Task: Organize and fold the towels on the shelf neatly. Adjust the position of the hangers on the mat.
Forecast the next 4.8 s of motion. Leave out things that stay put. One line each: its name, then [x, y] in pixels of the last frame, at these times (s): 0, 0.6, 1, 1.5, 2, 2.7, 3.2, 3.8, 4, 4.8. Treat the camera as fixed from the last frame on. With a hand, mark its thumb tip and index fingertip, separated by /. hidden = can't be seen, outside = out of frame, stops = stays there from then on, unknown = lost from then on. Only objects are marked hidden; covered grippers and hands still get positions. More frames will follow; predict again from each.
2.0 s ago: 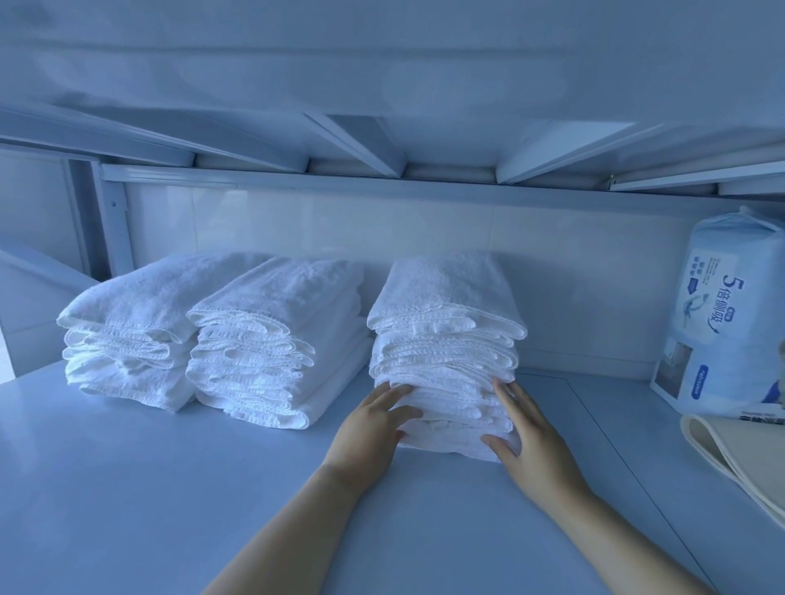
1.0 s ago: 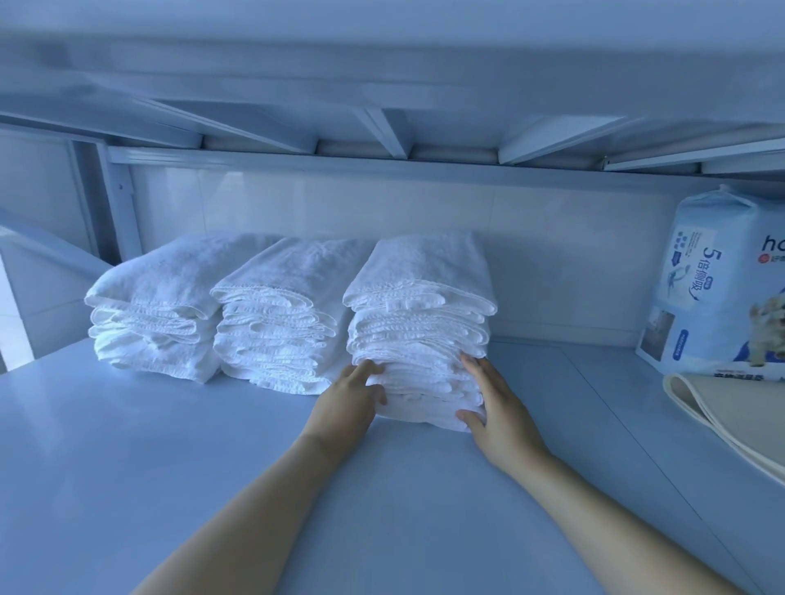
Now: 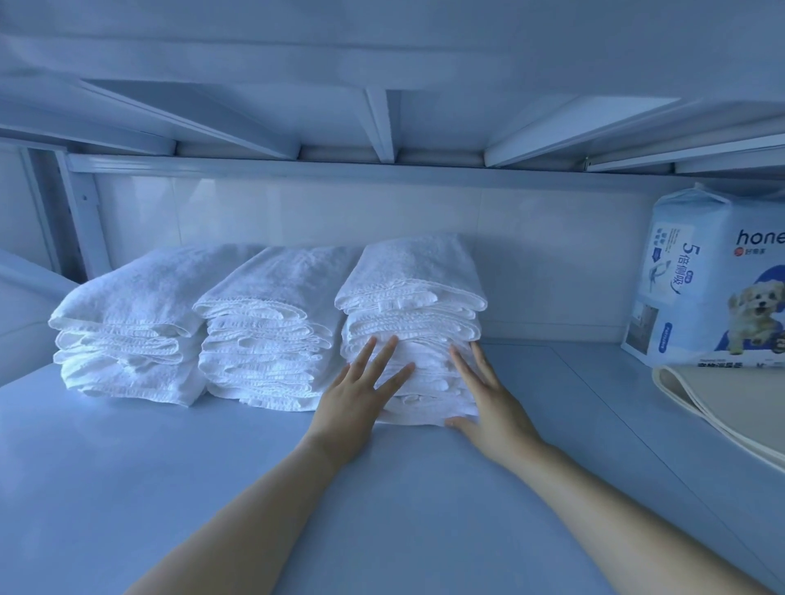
left hand: [354, 412]/[410, 361] [364, 426]/[398, 378] [384, 403]/[400, 379] [429, 400]/[435, 376] [731, 477]/[717, 446] unknown
right hand: [445, 416]/[455, 342] [442, 409]/[448, 348] [444, 408]/[449, 362] [489, 419]/[494, 377] [779, 502]/[752, 460] unknown

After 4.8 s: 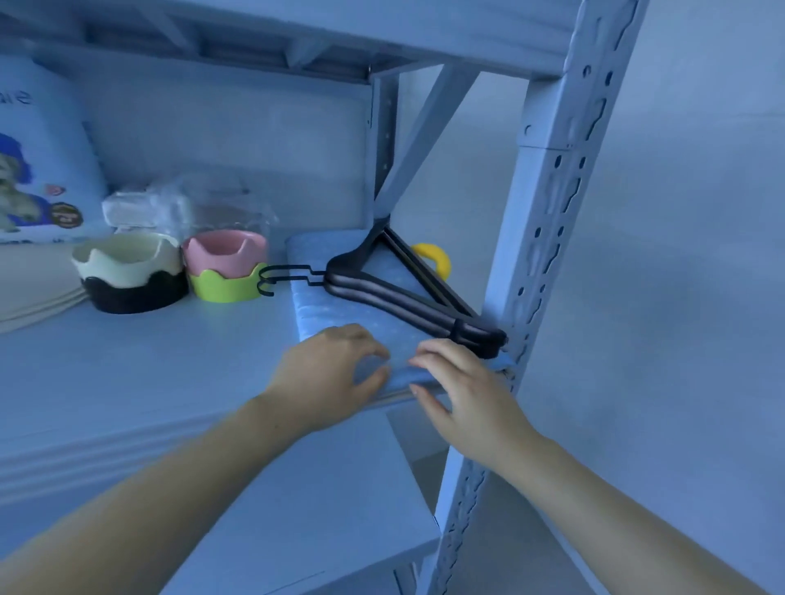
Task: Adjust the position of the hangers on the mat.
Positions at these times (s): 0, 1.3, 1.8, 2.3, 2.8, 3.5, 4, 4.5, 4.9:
bunch of black hangers: [395, 292] [395, 292] [395, 292] [395, 292] [395, 292] [377, 269] [377, 272] [377, 275] [375, 261]
folded blue polka-dot mat: [374, 321] [369, 312] [369, 306] stops
left hand: [391, 363]/[391, 354] [390, 368]/[383, 343] [383, 356]/[378, 334] [379, 348]/[375, 327] [380, 349]/[374, 329] [334, 265]/[339, 250] [318, 273]/[322, 258] [314, 270]/[324, 260] [314, 253]/[315, 248]
right hand: [414, 382]/[412, 365] [413, 373]/[400, 357] [406, 362]/[393, 344] [402, 352]/[388, 338] [403, 320]/[396, 301] [381, 266]/[389, 262] [353, 273]/[376, 277] [357, 280]/[378, 277] [359, 269]/[373, 269]

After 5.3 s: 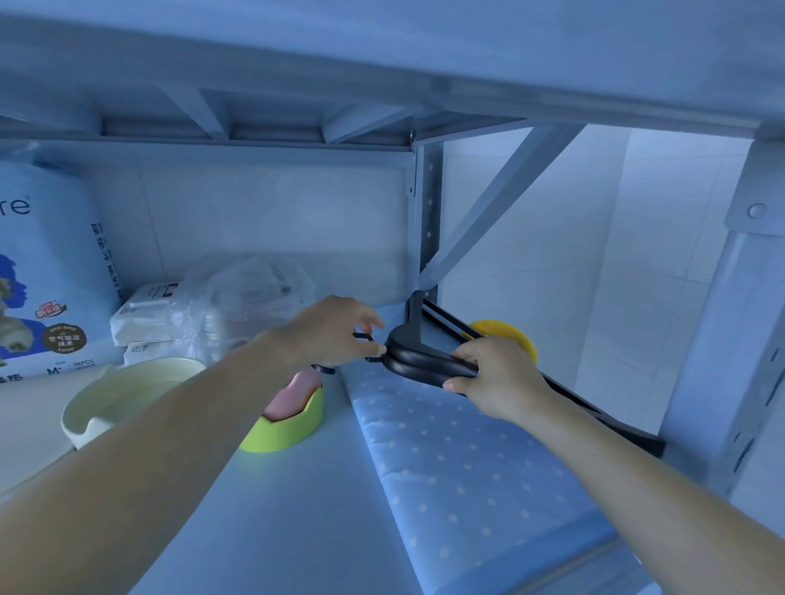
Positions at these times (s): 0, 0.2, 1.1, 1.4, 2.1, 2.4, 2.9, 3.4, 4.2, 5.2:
bunch of black hangers: [449, 358] [447, 351] [422, 336] [417, 335] [419, 341] [421, 341] [431, 346] [458, 354] [473, 351] [477, 354]
folded blue polka-dot mat: [456, 444] [456, 444] [456, 444] [456, 444] [456, 444] [456, 444] [456, 444] [456, 444] [454, 421] [443, 405]
left hand: [385, 345]/[382, 324] [355, 311]/[356, 316] [313, 369]/[315, 368] [312, 366]/[314, 372] [311, 364]/[322, 358] [317, 358]/[326, 352] [382, 362]/[388, 346] [500, 427]/[477, 388] [489, 430]/[441, 380] [480, 406]/[429, 370]
right hand: [445, 379]/[460, 379] [445, 370]/[463, 370] [419, 354]/[439, 353] [413, 353]/[431, 353] [426, 359]/[442, 354] [427, 366]/[446, 362] [442, 362]/[450, 345] [503, 400]/[497, 368] [509, 393]/[497, 356] [515, 395]/[499, 356]

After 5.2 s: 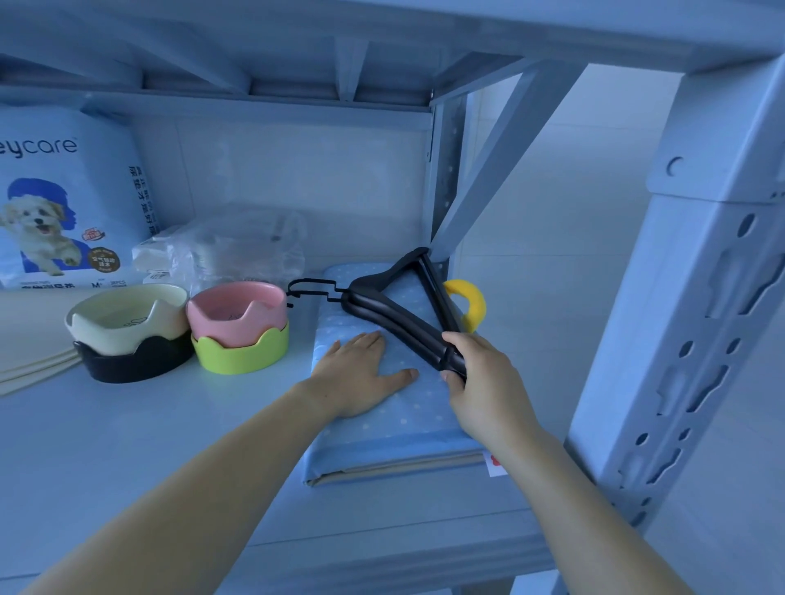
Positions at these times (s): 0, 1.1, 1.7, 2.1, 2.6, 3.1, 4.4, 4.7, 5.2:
left hand: [415, 369]/[384, 330] [408, 379]/[377, 336] [407, 378]/[376, 336] [408, 378]/[376, 336] [406, 376]/[375, 334] [398, 380]/[367, 337] [395, 372]/[361, 333] [387, 376]/[365, 341] [394, 394]/[371, 348]
right hand: [447, 363]/[443, 324] [431, 353]/[432, 318] [432, 349]/[432, 322] [430, 353]/[432, 322] [435, 352]/[433, 319] [429, 355]/[429, 320] [433, 353]/[431, 319] [431, 363]/[434, 332] [451, 372]/[443, 342]

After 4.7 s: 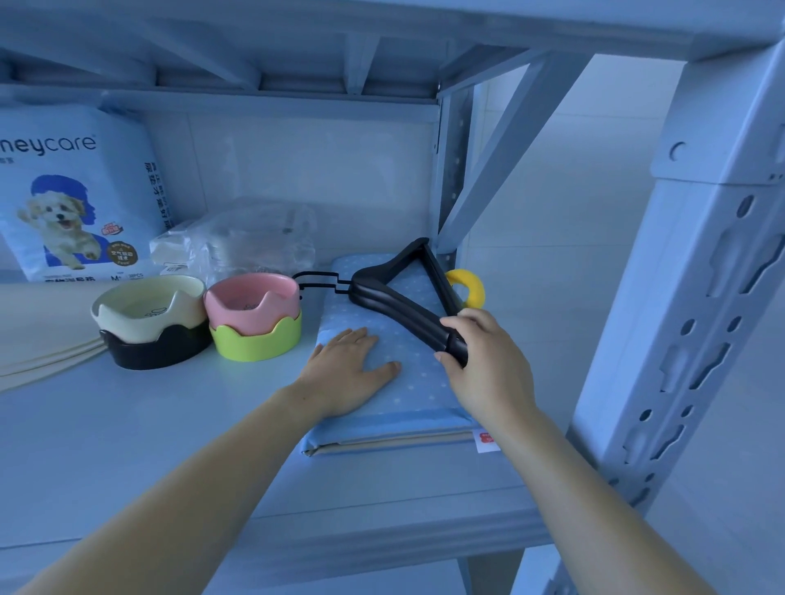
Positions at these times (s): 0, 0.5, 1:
left hand: [399, 361]/[376, 329] [405, 378]/[383, 335] [402, 369]/[381, 334]
right hand: [441, 349]/[444, 318] [461, 357]/[453, 329] [454, 360]/[451, 326]

